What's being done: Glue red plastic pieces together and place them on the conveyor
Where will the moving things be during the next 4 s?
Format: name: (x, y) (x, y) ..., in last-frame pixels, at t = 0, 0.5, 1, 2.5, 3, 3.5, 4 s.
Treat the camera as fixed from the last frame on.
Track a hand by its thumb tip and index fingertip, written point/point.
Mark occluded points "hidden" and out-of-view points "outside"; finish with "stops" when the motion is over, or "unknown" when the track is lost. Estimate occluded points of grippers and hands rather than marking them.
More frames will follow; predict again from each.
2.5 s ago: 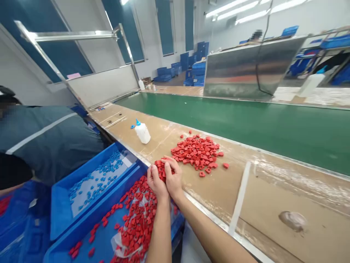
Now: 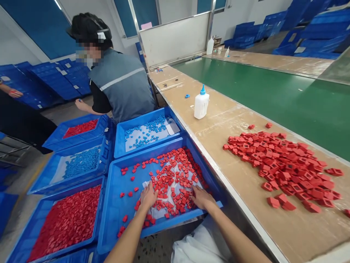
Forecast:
handful of red plastic pieces: hidden hidden hidden (188, 193) (187, 199) (181, 200) (182, 199)
left hand: (158, 190)/(155, 183) (145, 181)/(142, 177) (140, 170)/(137, 166) (190, 175)/(187, 169) (184, 199)/(184, 197) (171, 208)/(169, 204) (174, 204)/(173, 201)
right hand: (191, 196)/(192, 187) (192, 196)/(193, 186) (193, 193)/(193, 185) (197, 182)/(197, 181) (192, 187)/(195, 181) (193, 192)/(195, 189) (191, 192)/(193, 193)

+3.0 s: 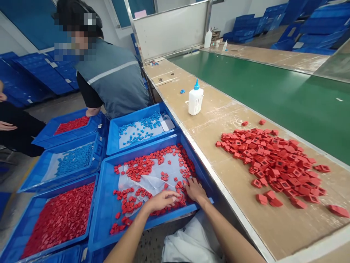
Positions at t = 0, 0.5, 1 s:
left hand: (175, 197)/(176, 195) (163, 206)/(161, 202) (166, 202)/(165, 199)
right hand: (184, 185)/(187, 179) (186, 190)/(187, 187) (183, 190)/(185, 191)

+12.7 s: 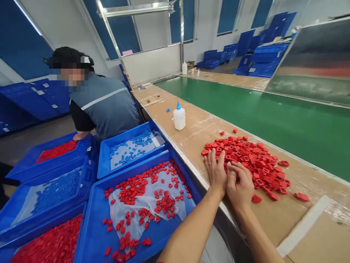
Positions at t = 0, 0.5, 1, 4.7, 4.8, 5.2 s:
handful of red plastic pieces: hidden (170, 209) (165, 225) (219, 130) (223, 136) hidden
left hand: (229, 164)/(225, 152) (172, 197)/(170, 189) (162, 220)/(160, 216) unknown
right hand: (232, 170)/(227, 166) (184, 203)/(181, 201) (169, 213)/(169, 207) (209, 136)/(206, 128) (217, 144)/(216, 133) (188, 209)/(181, 202)

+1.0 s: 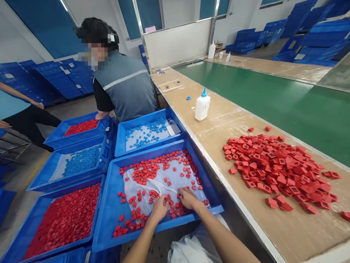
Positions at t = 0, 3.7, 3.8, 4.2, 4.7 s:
handful of red plastic pieces: (174, 207) (259, 120) (265, 127) hidden hidden
right hand: (178, 197)/(179, 191) (240, 127)/(238, 117) (249, 137)/(250, 124) (201, 197)/(195, 190) (195, 211)/(191, 210)

